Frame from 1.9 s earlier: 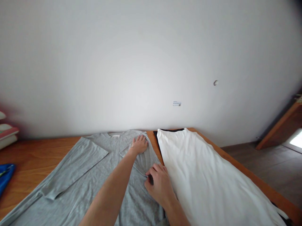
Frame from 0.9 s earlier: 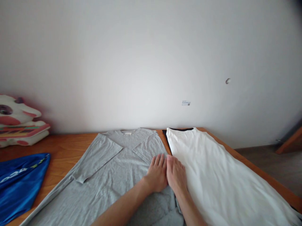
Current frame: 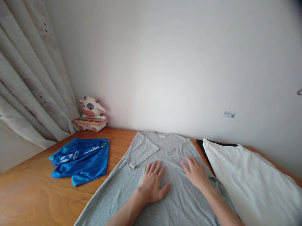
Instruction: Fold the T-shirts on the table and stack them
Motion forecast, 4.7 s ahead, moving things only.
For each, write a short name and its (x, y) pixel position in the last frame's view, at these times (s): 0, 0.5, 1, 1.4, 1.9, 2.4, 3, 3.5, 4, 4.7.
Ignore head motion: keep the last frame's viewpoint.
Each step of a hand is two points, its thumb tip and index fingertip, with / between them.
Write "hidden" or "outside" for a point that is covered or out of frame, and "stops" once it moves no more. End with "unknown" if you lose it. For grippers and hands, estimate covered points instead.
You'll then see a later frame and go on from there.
gray T-shirt: (163, 182) (163, 182) (163, 182) (168, 198) (170, 199) (165, 196) stops
left hand: (170, 187)/(166, 168) (172, 188)/(167, 168) (166, 178)/(166, 168) (168, 180)/(170, 176) outside outside (171, 192)/(171, 174) (142, 206)/(148, 183) (137, 197)/(139, 176) (138, 194)/(142, 176)
right hand: (184, 163)/(185, 158) (184, 164)/(183, 165) (183, 213)/(177, 189) outside outside outside (191, 200)/(191, 184) (191, 203)/(191, 185) (188, 194)/(192, 184) (190, 201)/(193, 182)

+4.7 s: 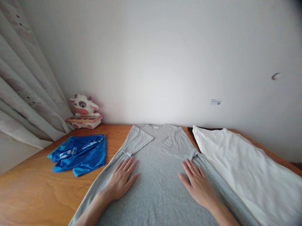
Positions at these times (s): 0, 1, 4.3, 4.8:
left hand: (135, 176)/(138, 161) (162, 165)/(163, 157) unknown
right hand: (179, 176)/(182, 162) (164, 166)/(162, 156) unknown

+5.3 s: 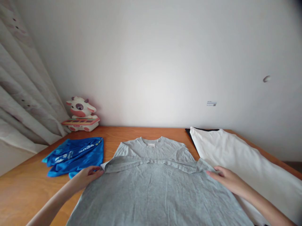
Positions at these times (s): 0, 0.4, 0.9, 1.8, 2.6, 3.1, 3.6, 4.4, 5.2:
gray T-shirt: (155, 185) (155, 185) (155, 186) (156, 177) (153, 168) (152, 164) (154, 172) stops
right hand: (207, 172)/(209, 174) (201, 166)/(205, 167) (206, 167)/(210, 166) (197, 147)/(196, 146) (203, 165)/(208, 165) (214, 178)/(225, 189) (218, 200)/(232, 205) (164, 185)/(165, 170) (209, 208)/(194, 200)

